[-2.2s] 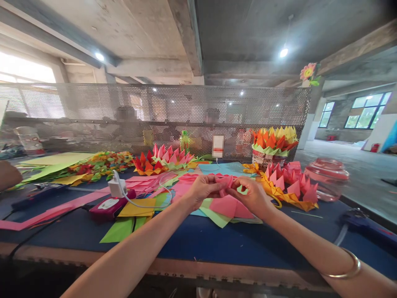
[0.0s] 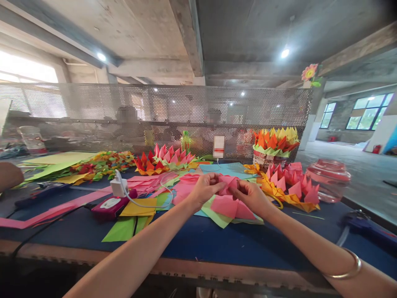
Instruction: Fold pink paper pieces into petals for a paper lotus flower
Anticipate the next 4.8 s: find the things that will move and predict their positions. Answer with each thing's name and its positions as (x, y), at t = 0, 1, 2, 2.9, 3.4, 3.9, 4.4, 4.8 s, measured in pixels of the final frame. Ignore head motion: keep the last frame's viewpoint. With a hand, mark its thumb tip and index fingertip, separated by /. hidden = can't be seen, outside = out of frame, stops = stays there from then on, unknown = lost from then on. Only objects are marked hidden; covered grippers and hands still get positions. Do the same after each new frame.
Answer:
left hand: (231, 184)/(226, 183) (234, 186)/(228, 191) (229, 184)/(228, 186) (227, 185)/(226, 186) (226, 186)/(223, 188) (224, 182)/(222, 185) (228, 187)/(229, 186) (229, 189)/(228, 189)
right hand: (230, 188)/(233, 196) (232, 185)/(233, 190) (232, 186)/(233, 189) (231, 187)/(231, 194) (236, 183)/(235, 175) (233, 188)/(229, 183) (232, 188)/(230, 188) (232, 187)/(231, 188)

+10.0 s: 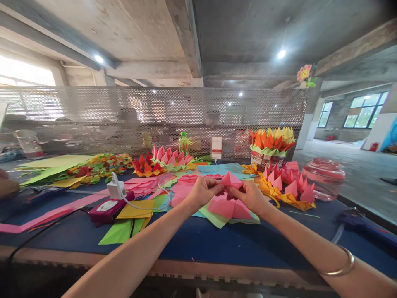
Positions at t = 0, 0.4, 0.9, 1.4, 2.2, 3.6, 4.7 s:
right hand: (227, 188)/(226, 193) (227, 189)/(225, 195) (226, 189)/(227, 195) (226, 189)/(225, 195) (229, 186)/(227, 186) (227, 192)/(226, 191) (230, 188)/(224, 185)

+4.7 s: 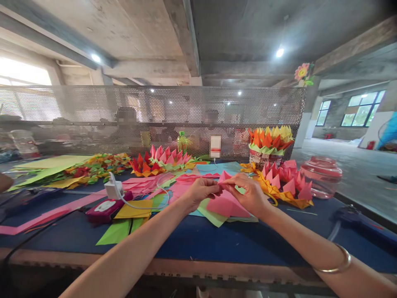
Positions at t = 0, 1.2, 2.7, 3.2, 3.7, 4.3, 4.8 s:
right hand: (228, 186)/(222, 184) (229, 189)/(220, 187) (227, 185)/(226, 187) (228, 185)/(225, 186) (226, 188)/(223, 187) (227, 186)/(228, 191) (231, 180)/(234, 172)

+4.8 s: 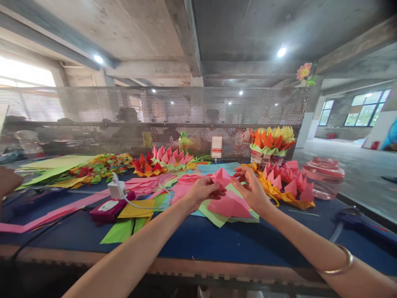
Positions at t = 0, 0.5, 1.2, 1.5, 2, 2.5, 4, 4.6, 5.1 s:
folded pink paper petal: (222, 179) (224, 182) (226, 180) (229, 180) (230, 180) (229, 179) (226, 179) (230, 183) (230, 183)
right hand: (233, 180)/(235, 172) (231, 188)/(226, 187) (228, 187)/(227, 186) (230, 187)/(223, 183) (231, 187)/(223, 184) (231, 188)/(223, 184) (234, 190)/(226, 190) (226, 190)/(225, 191) (226, 191)/(228, 195)

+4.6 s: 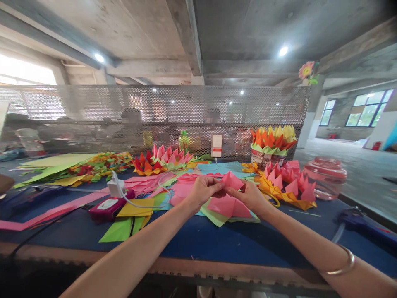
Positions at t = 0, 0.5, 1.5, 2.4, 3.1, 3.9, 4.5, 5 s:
right hand: (226, 189)/(225, 190) (226, 190)/(228, 194) (232, 182)/(237, 170) (232, 186)/(230, 185) (230, 187)/(228, 186) (233, 184)/(228, 182) (233, 185)/(226, 184) (233, 187)/(225, 186)

